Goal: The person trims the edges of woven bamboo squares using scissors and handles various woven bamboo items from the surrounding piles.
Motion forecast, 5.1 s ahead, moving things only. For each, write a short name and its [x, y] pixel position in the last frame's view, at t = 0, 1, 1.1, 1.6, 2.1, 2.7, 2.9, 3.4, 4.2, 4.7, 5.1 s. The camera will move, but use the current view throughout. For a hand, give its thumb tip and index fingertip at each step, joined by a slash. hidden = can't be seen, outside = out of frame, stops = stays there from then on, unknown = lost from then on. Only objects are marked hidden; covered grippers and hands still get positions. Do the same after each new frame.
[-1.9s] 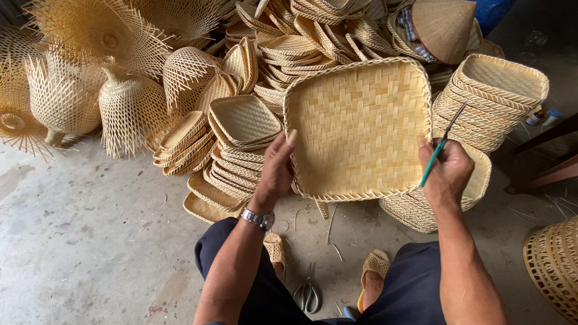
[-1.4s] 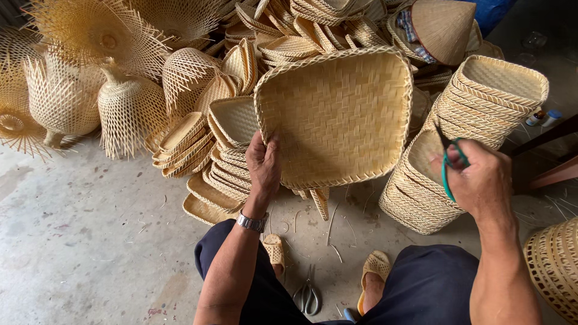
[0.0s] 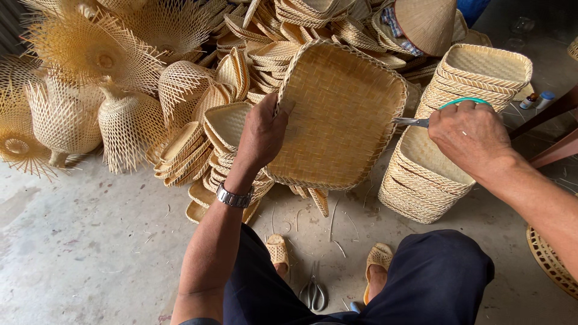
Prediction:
square woven bamboo tray: [336, 116] [343, 145] [345, 149] [338, 157] [334, 176] [353, 126] [367, 122] [370, 117] [359, 150] [363, 151] [374, 134]
green-handled scissors: [430, 121] [420, 139] [419, 139] [402, 155] [399, 164] [397, 173] [442, 153] [444, 152] [440, 155] [445, 156] [465, 151]
left hand: [292, 103]/[280, 119] [291, 133]/[290, 134] [292, 134]/[273, 115] [359, 148]/[352, 122] [353, 131]/[354, 121] [322, 139]/[325, 129] [298, 141]/[304, 130] [290, 144]/[298, 130] [322, 142]/[304, 111] [329, 123]/[325, 119] [302, 125]/[301, 130]
right hand: [450, 125]/[456, 124] [399, 143]/[403, 149] [399, 143]/[403, 149] [385, 156]/[391, 163] [383, 170]/[390, 178] [382, 169]/[396, 162] [421, 152]/[427, 153] [420, 159]/[421, 152] [416, 168]/[416, 167] [422, 169]/[416, 163] [439, 159]/[434, 162]

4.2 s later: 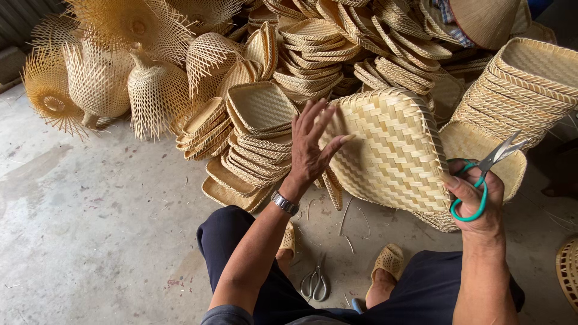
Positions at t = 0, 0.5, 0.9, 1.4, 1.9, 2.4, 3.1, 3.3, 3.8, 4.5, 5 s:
square woven bamboo tray: [387, 152] [392, 154] [408, 136] [423, 112] [415, 101] [456, 120] [496, 154] [486, 155] [484, 158] stops
green-handled scissors: [481, 170] [487, 173] [513, 169] [518, 157] [517, 125] [463, 151] [474, 181] [470, 185] [470, 188] [469, 191] [495, 178]
left hand: [346, 139]/[331, 103] [356, 120]/[353, 116] [328, 118]/[326, 123] [322, 135]/[337, 133] [332, 134]/[337, 121] [319, 136]/[321, 131] [305, 141]/[308, 138] [307, 142]/[309, 138] [313, 147]/[315, 142] [318, 152]/[316, 147] [324, 161]/[322, 154]
right hand: [450, 180]/[449, 179] [456, 183]/[450, 175] [479, 174]/[472, 177] [498, 150]/[483, 126] [483, 141]/[485, 134] [467, 159]/[480, 156] [478, 187]/[484, 183] [475, 191]/[480, 186] [476, 193]/[480, 191] [479, 200]/[476, 193] [472, 173]/[486, 183]

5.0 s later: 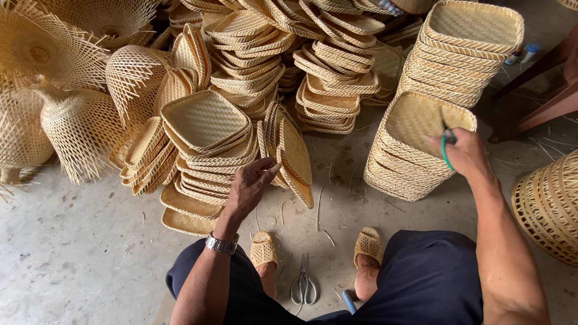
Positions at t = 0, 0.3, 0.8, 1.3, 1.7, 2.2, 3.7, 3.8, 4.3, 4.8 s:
green-handled scissors: [446, 142] [362, 172] [326, 177] [313, 180] [340, 166] [510, 155] hidden hidden [419, 117] [371, 136]
left hand: [277, 169]/[275, 160] [315, 187]/[309, 166] [329, 189]/[319, 165] [308, 178]/[323, 183] [307, 172]/[295, 159] [149, 298]/[108, 242] outside outside [276, 151]/[269, 151] [295, 170]/[291, 173]
right hand: [424, 141]/[439, 147] [347, 177]/[362, 178] [316, 190]/[316, 179] [318, 195]/[320, 180] [330, 166]/[331, 158] [444, 139]/[436, 131] [450, 129]/[445, 134] [444, 126]/[438, 133] [405, 118]/[403, 128] [359, 135]/[363, 136]

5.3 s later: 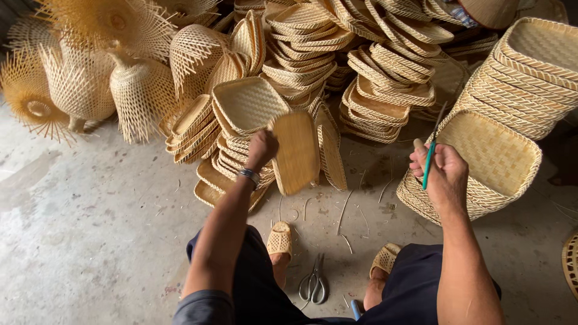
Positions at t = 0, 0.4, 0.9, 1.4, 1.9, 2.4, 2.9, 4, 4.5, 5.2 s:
square woven bamboo tray: [295, 152] [320, 107] [367, 103] [368, 171] [323, 117] [289, 104] [279, 107] [257, 104] [252, 104] [234, 107]
green-handled scissors: [432, 149] [422, 146] [443, 142] [443, 145] [471, 161] [409, 167] [403, 158] [397, 157] [392, 160] [394, 155]
left hand: [275, 131]/[272, 136] [268, 124]/[276, 126] [302, 136]/[310, 127] [319, 141]/[304, 99] [275, 115]/[279, 117] [262, 112]/[264, 106] [262, 113]/[267, 110] [248, 113]/[253, 107] [245, 108]/[252, 110] [240, 112]/[244, 106]
right hand: [418, 145]/[420, 151] [414, 135]/[413, 143] [420, 137]/[430, 137] [423, 151]/[433, 142] [461, 163]/[453, 159] [397, 179]/[426, 185] [402, 159]/[394, 170] [395, 159]/[387, 165] [392, 163]/[383, 171] [389, 159]/[384, 164]

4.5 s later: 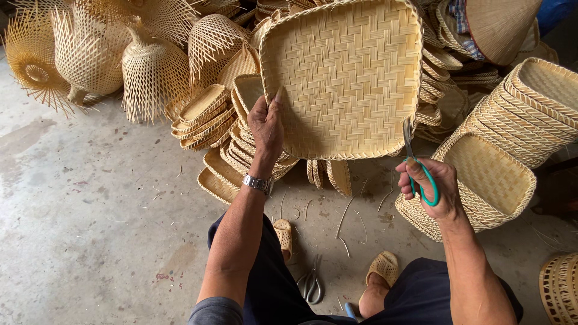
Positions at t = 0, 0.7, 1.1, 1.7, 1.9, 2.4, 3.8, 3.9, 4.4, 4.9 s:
square woven bamboo tray: [340, 79] [345, 75] [342, 73] [345, 74] [343, 74] [340, 72] [333, 104] stops
green-handled scissors: [413, 161] [416, 157] [415, 159] [420, 151] [418, 150] [412, 148] [418, 132] [416, 133] [408, 133] [401, 133]
left hand: [278, 95]/[284, 98] [276, 97]/[280, 93] [276, 101]/[279, 95] [276, 101]/[279, 94] [275, 101]/[278, 95] [271, 101]/[277, 96] [291, 112]/[284, 96] [292, 113]/[286, 95] [293, 116]/[289, 92] [291, 111]/[284, 86]
right hand: [415, 163]/[401, 171] [413, 158]/[403, 165] [415, 162]/[406, 168] [424, 152]/[410, 163] [423, 151]/[409, 161] [421, 153]/[401, 158] [431, 140]/[437, 134] [431, 140]/[435, 134] [426, 142]/[428, 140] [420, 141]/[423, 139]

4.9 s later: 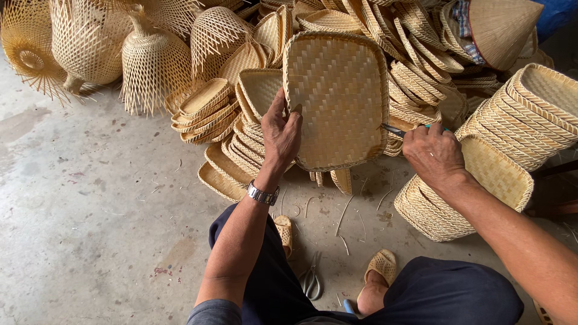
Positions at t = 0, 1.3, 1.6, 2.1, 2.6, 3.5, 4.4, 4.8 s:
square woven bamboo tray: [336, 102] [368, 97] [372, 100] [384, 102] [377, 162] [373, 190] [378, 141] [374, 112]
green-handled scissors: [404, 134] [463, 127] [466, 131] [483, 134] [467, 156] [465, 168] [501, 140] [440, 158]
left hand: [298, 108]/[292, 82] [305, 113]/[303, 95] [307, 114]/[310, 99] [309, 110]/[320, 106] [333, 123]/[330, 102] [323, 139]/[329, 139] [311, 114]/[317, 105] [300, 115]/[306, 116]
right hand: [422, 142]/[425, 140] [436, 136]/[443, 136] [440, 136]/[440, 127] [453, 140]/[458, 137] [444, 162]/[452, 158] [443, 175]/[450, 163] [477, 135]/[485, 139] [426, 158]/[429, 166]

